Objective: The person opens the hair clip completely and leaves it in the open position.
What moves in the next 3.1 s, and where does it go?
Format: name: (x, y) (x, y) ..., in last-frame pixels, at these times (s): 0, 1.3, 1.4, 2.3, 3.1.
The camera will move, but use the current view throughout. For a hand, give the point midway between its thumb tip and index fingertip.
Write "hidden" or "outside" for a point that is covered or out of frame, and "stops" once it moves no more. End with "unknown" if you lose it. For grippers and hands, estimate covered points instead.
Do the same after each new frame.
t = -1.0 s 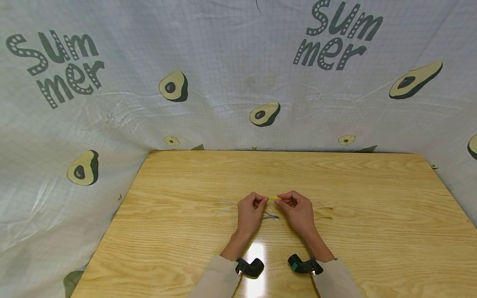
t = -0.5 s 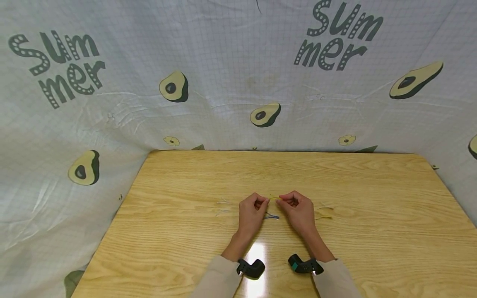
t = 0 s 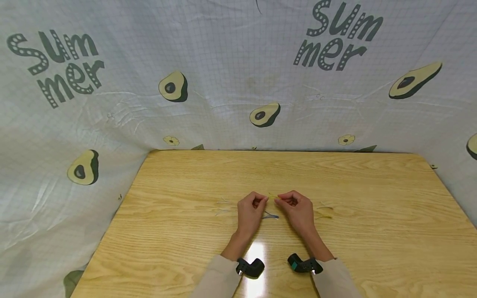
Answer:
yellow hair clip: (272, 197) (269, 185) (269, 186) stops
left hand: (264, 198) (260, 187) (260, 187) (260, 190) (260, 191)
right hand: (273, 198) (272, 186) (272, 186) stops

